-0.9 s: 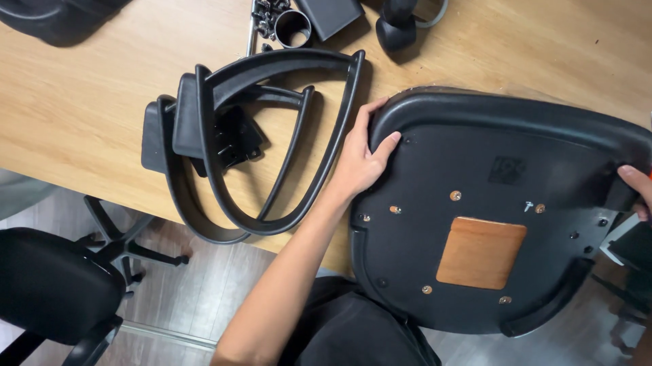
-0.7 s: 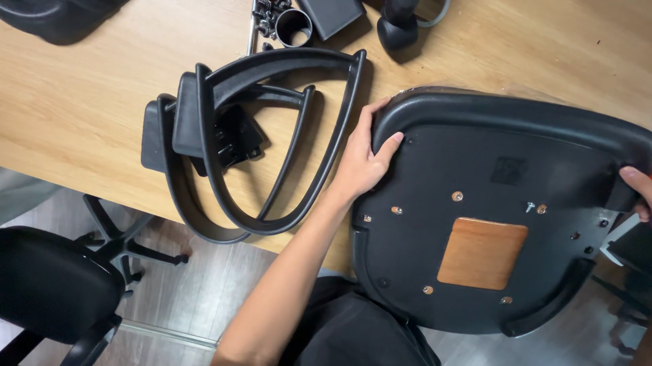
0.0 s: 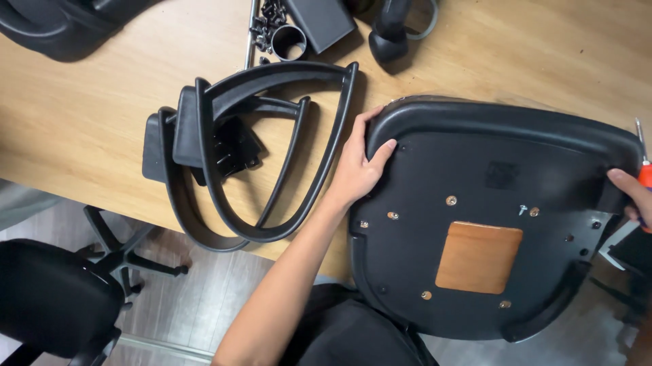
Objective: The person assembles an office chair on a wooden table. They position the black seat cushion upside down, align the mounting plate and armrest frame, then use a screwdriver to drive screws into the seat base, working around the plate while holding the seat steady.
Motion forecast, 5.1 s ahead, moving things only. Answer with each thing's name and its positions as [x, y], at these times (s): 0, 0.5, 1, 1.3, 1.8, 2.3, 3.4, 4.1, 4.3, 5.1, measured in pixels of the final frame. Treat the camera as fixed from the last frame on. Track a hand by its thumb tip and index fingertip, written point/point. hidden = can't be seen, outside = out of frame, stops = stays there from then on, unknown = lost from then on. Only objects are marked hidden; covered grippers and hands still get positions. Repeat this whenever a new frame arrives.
black chair seat with wooden square: [491, 215] [484, 221] [485, 224] [487, 229] [495, 229] [501, 217] [493, 206] [491, 205] stops
orange and blue screwdriver: [645, 166] [640, 164] [650, 163] [644, 147] [459, 134] [436, 121] [408, 114] stops
left hand: [393, 143]/[382, 109] [393, 142]/[380, 108] [396, 148]/[379, 106] [399, 153]/[374, 107] [403, 156]/[377, 106] [399, 153]/[380, 105] [391, 142]/[373, 98] stops
right hand: [610, 175]/[621, 207] [602, 174]/[617, 205] [602, 173]/[624, 197] [616, 158]/[638, 163] [469, 153]/[475, 134] [452, 144]/[461, 118] [448, 115]/[443, 99] [445, 116]/[445, 97] [445, 115]/[445, 97] [449, 112]/[447, 101]

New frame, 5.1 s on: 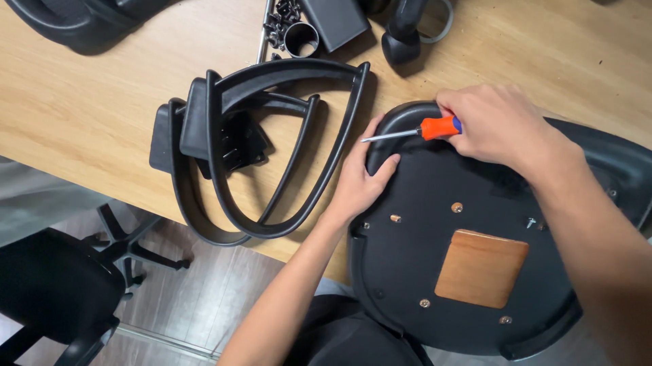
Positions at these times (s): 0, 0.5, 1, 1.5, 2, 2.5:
black chair seat with wooden square: [493, 227] [495, 227] [495, 227] [498, 226] [506, 240] [504, 235]
orange and blue screwdriver: [420, 130] [421, 133] [427, 135] [436, 123] [600, 163] outside
left hand: [397, 159]/[380, 114] [399, 161]/[380, 114] [402, 163]/[385, 113] [406, 164]/[385, 116] [458, 170]/[475, 137] [536, 182]/[561, 152]
right hand: [459, 133]/[457, 121] [461, 135]/[460, 120] [470, 135]/[451, 117] [473, 133]/[455, 97] [590, 186]/[608, 178] [627, 211]/[635, 205]

